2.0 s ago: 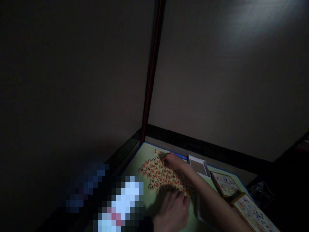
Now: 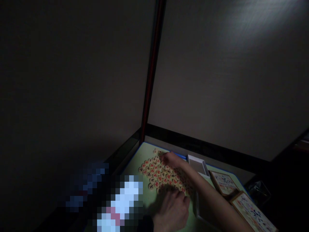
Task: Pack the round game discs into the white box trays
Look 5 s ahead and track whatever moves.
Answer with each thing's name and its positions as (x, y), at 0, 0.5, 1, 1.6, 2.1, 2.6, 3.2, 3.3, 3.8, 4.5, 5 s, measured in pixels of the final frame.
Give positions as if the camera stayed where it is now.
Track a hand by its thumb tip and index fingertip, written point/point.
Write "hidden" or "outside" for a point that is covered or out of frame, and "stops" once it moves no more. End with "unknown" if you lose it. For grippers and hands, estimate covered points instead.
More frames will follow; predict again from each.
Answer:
left hand: (185, 209)/(186, 206) (185, 208)/(185, 205) (186, 209)/(185, 206) (186, 209)/(186, 206) (186, 211)/(186, 208) (186, 212)/(187, 209) (187, 212)/(186, 209) (186, 212)/(186, 209) (187, 213)/(187, 210) (186, 215)/(189, 211) (186, 217)/(189, 210)
right hand: (167, 164)/(162, 164) (168, 160)/(165, 162) (167, 163)/(165, 162) (172, 162)/(166, 164) (178, 160)/(174, 161) unknown

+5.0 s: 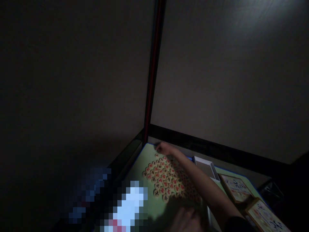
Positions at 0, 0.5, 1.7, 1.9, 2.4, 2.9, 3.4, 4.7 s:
round wooden game disc: hidden hidden hidden hidden hidden hidden (212, 191) (209, 201)
left hand: (195, 225)/(198, 217) (197, 223)/(199, 217) (204, 230)/(202, 229) outside/(204, 231) (201, 231)/(203, 227) (200, 229)/(202, 226) outside outside
right hand: (160, 152)/(156, 153) (161, 154)/(158, 154) (172, 152)/(167, 153) (175, 155)/(169, 154) (159, 163)/(157, 164) (159, 160)/(156, 158) (214, 193)/(207, 190) (211, 205)/(208, 200)

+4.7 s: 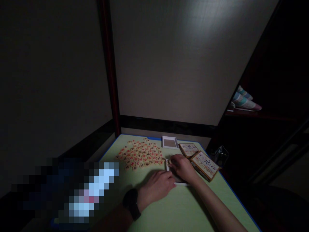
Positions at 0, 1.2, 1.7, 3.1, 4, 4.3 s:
white box tray: (179, 173) (179, 173) (179, 175) (171, 193) stops
round wooden game disc: (170, 162) (169, 163) (169, 163) (159, 176) stops
left hand: (174, 185)/(172, 185) (176, 187)/(172, 187) (174, 182)/(171, 184) (158, 179)/(160, 179) stops
right hand: (172, 164)/(170, 162) (173, 167)/(168, 161) (180, 162)/(174, 155) (167, 177)/(163, 179) (163, 177)/(161, 180) (163, 177)/(162, 179)

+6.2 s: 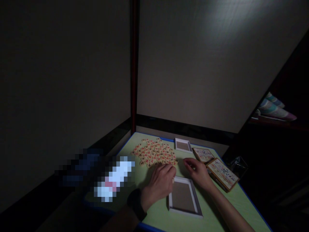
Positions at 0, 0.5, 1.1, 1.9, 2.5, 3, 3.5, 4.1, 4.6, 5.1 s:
left hand: (169, 177)/(174, 179) (166, 188)/(172, 186) (175, 195)/(178, 196) (186, 229)/(180, 219) (185, 214)/(182, 212) (196, 212)/(181, 210) (186, 212)/(185, 215) (193, 220)/(183, 217) (196, 218)/(187, 214) (196, 217)/(188, 215)
right hand: (186, 164)/(182, 163) (192, 173)/(186, 171) (184, 160)/(177, 160) (164, 160)/(159, 164) (159, 164)/(155, 167) (174, 155)/(170, 158) (177, 159)/(173, 161) (166, 140)/(162, 141) (167, 140)/(164, 142) (170, 146)/(167, 147)

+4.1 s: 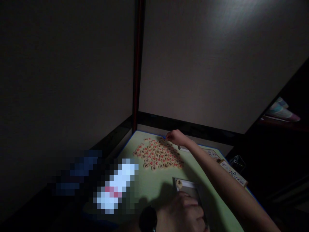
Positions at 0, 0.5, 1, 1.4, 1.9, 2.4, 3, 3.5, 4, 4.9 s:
round wooden game disc: hidden hidden hidden hidden hidden (190, 186) (185, 188) (181, 185) (181, 185) (190, 182)
left hand: (205, 230)/(194, 226) (206, 226)/(196, 221) (206, 225)/(197, 221) (206, 224)/(197, 223) (205, 218)/(196, 217) (184, 177)/(183, 184) (180, 185)/(180, 178) (181, 190)/(179, 181) (180, 188)/(179, 183) (184, 188)/(180, 182)
right hand: (170, 140)/(166, 142) (170, 139)/(167, 142) (173, 146)/(170, 147) (176, 148)/(173, 147) (177, 149)/(174, 146) (191, 191)/(187, 193) (191, 192)/(187, 189) (188, 191)/(185, 186) (187, 191)/(186, 189) (194, 176)/(189, 181)

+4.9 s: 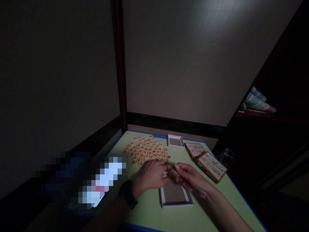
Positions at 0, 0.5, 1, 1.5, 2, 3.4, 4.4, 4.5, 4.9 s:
left hand: (169, 180)/(166, 175) (166, 177)/(165, 174) (162, 170)/(164, 175) (163, 171)/(164, 177) (162, 167)/(164, 171) (162, 180)/(163, 172) (166, 174)/(162, 170) (166, 174)/(161, 171) (153, 153)/(154, 154)
right hand: (174, 166)/(172, 173) (169, 176)/(171, 175) (169, 180)/(169, 177) (169, 179)/(166, 174) (169, 180)/(167, 170) (174, 161)/(166, 157) (175, 162)/(167, 156) (174, 162)/(167, 156) (173, 159)/(168, 156)

